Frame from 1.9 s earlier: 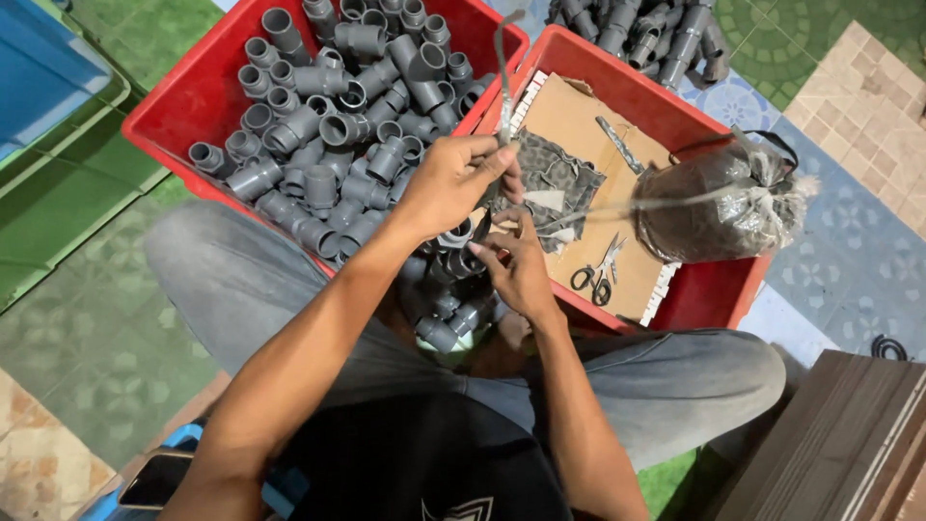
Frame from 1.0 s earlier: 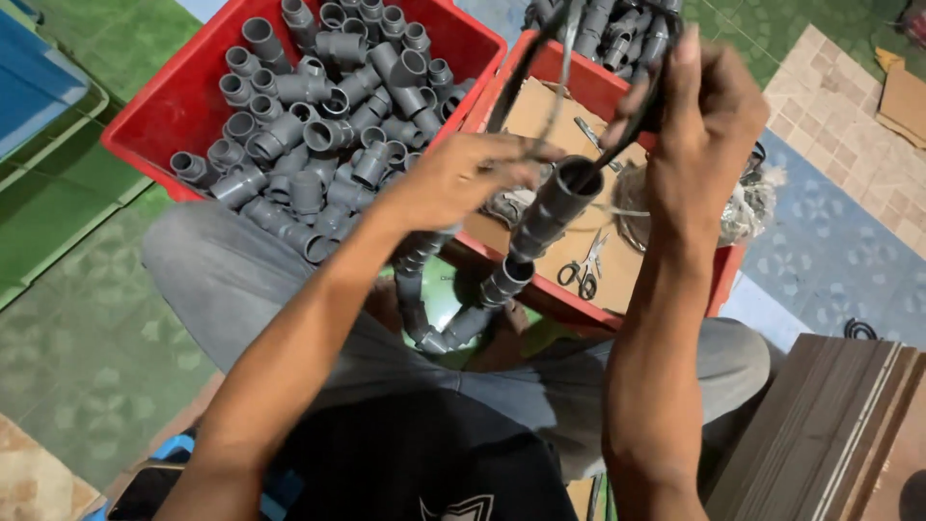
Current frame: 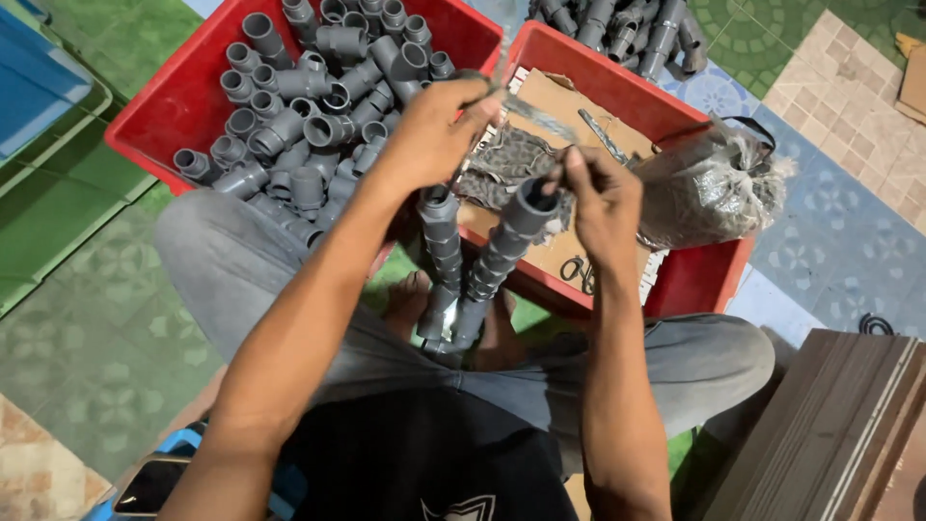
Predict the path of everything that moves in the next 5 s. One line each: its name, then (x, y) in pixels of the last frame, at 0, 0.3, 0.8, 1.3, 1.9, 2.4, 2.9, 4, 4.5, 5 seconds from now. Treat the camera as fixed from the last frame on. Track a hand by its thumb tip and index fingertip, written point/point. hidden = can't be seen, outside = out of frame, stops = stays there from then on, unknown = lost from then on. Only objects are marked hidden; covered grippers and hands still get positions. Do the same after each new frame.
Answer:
strung bundle of grey PVC pipe fittings: (466, 282) (478, 283) (475, 274) (467, 271) (471, 271) (472, 271) (476, 270) (461, 268) (458, 265) (457, 258)
grey plastic tying strap: (518, 107) (528, 101) (576, 115) (544, 175) (534, 172) (539, 177) (529, 167) (556, 205) (546, 236) (558, 142)
left hand: (499, 101)/(503, 116) (522, 136)/(514, 156) (580, 126)/(555, 149) (537, 185)/(527, 208) (530, 170)/(518, 192) (527, 179)/(512, 205) (522, 163)/(505, 186) (448, 142)/(466, 160) (463, 141)/(460, 170) (527, 179)/(519, 194)
right hand: (566, 156)/(551, 165) (568, 152)/(563, 144) (531, 191)/(537, 191) (542, 171)/(547, 193) (514, 212)/(545, 181) (541, 210)/(532, 200) (548, 168)/(533, 194) (642, 152)/(597, 204) (609, 172)/(610, 229) (588, 69)/(567, 132)

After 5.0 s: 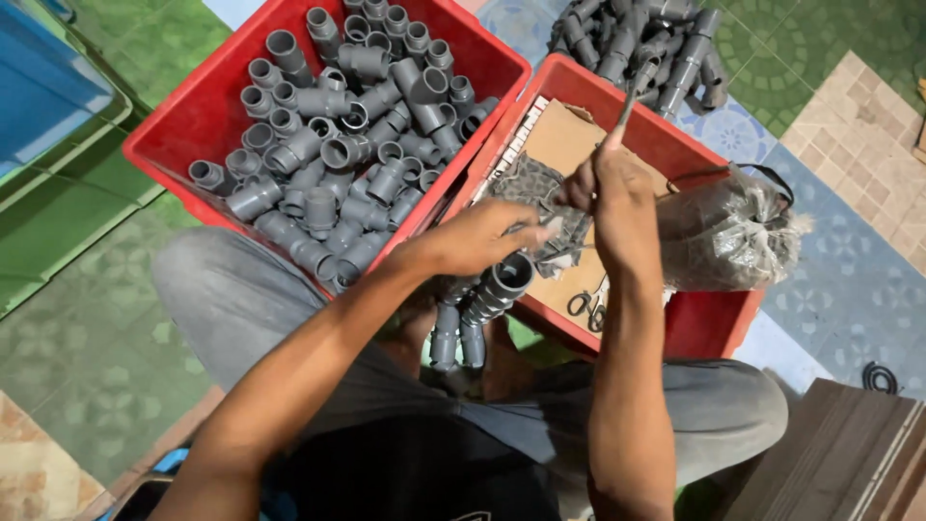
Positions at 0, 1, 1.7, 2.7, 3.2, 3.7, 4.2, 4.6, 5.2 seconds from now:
grey plastic tying strap: (579, 203) (503, 207) (514, 222) (520, 225) (514, 211) (506, 212) (503, 221) (526, 208) (529, 207)
left hand: (544, 235)/(535, 247) (536, 176)/(515, 167) (506, 253)/(506, 244) (495, 247)/(502, 227) (489, 223)/(493, 196) (488, 210)/(479, 201) (431, 155)/(420, 164) (496, 217)/(492, 225) (498, 206)/(468, 230)
right hand: (615, 137)/(588, 196) (495, 228)/(493, 230) (517, 222)/(521, 245) (513, 239)/(511, 244) (519, 235)/(514, 233) (517, 231)/(511, 225) (517, 234)/(517, 241) (521, 227)/(515, 232) (525, 219)/(506, 234)

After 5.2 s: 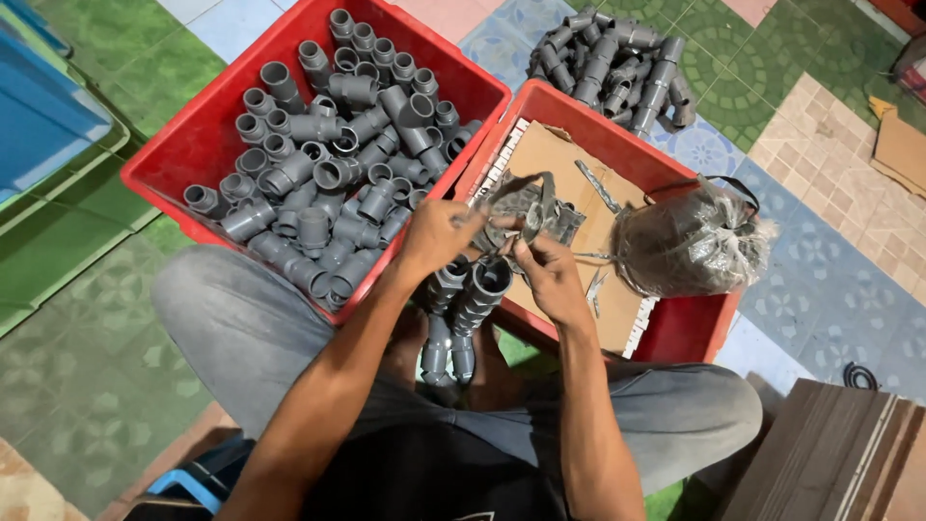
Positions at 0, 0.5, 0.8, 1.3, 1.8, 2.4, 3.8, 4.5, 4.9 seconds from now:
strung bundle of grey PVC pipe fittings: (457, 313) (455, 309) (455, 313) (458, 315) (459, 301) (456, 294) (452, 297) (450, 297) (441, 295)
grey plastic tying strap: (514, 217) (504, 232) (512, 216) (510, 205) (491, 171) (484, 155) (491, 176) (485, 172) (482, 140)
black-handled scissors: (595, 289) (595, 289) (595, 289) (595, 289) (584, 293) (595, 294) (499, 227) (498, 233) (488, 223)
left hand: (485, 217)/(457, 241) (434, 199)/(428, 221) (461, 221)/(438, 253) (509, 234)/(478, 253) (508, 193)/(488, 228) (495, 178)/(486, 203) (490, 199)/(483, 202) (487, 202)/(476, 210) (497, 162)/(482, 174)
right hand: (510, 227)/(493, 242) (500, 259)/(492, 287) (519, 233)/(519, 262) (562, 228)/(559, 254) (563, 319)/(588, 315) (608, 328)/(601, 314) (499, 269)/(503, 242) (491, 263)/(505, 236) (488, 251)/(485, 226)

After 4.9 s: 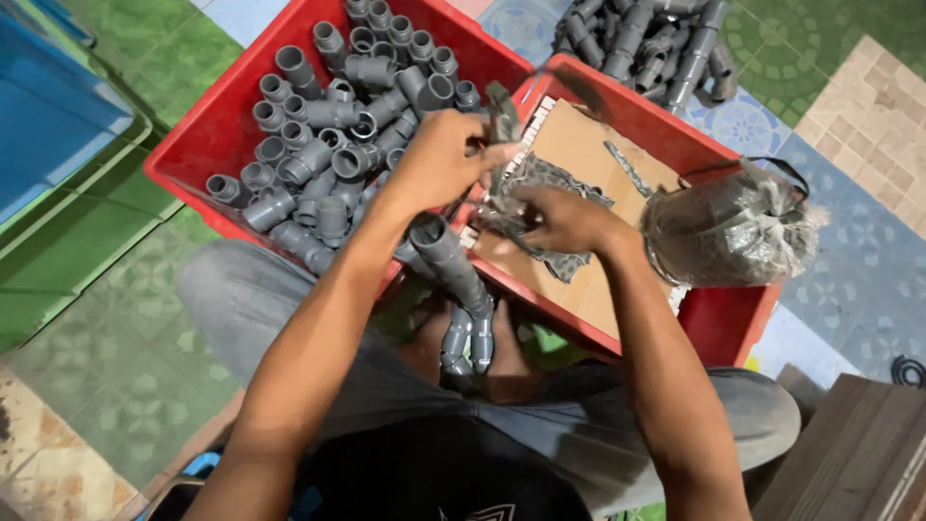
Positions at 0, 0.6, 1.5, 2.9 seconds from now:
strung bundle of grey PVC pipe fittings: (460, 297) (456, 288) (454, 297) (517, 228)
grey plastic tying strap: (503, 133) (453, 137) (448, 152) (540, 71)
black-handled scissors: (509, 220) (572, 296) stops
left hand: (519, 157)/(503, 169) (432, 227)/(418, 199) (427, 254)/(430, 245) (515, 220)/(515, 166)
right hand: (510, 248)/(506, 221) (515, 230)/(518, 227) (424, 201)/(425, 214) (543, 194)/(556, 182)

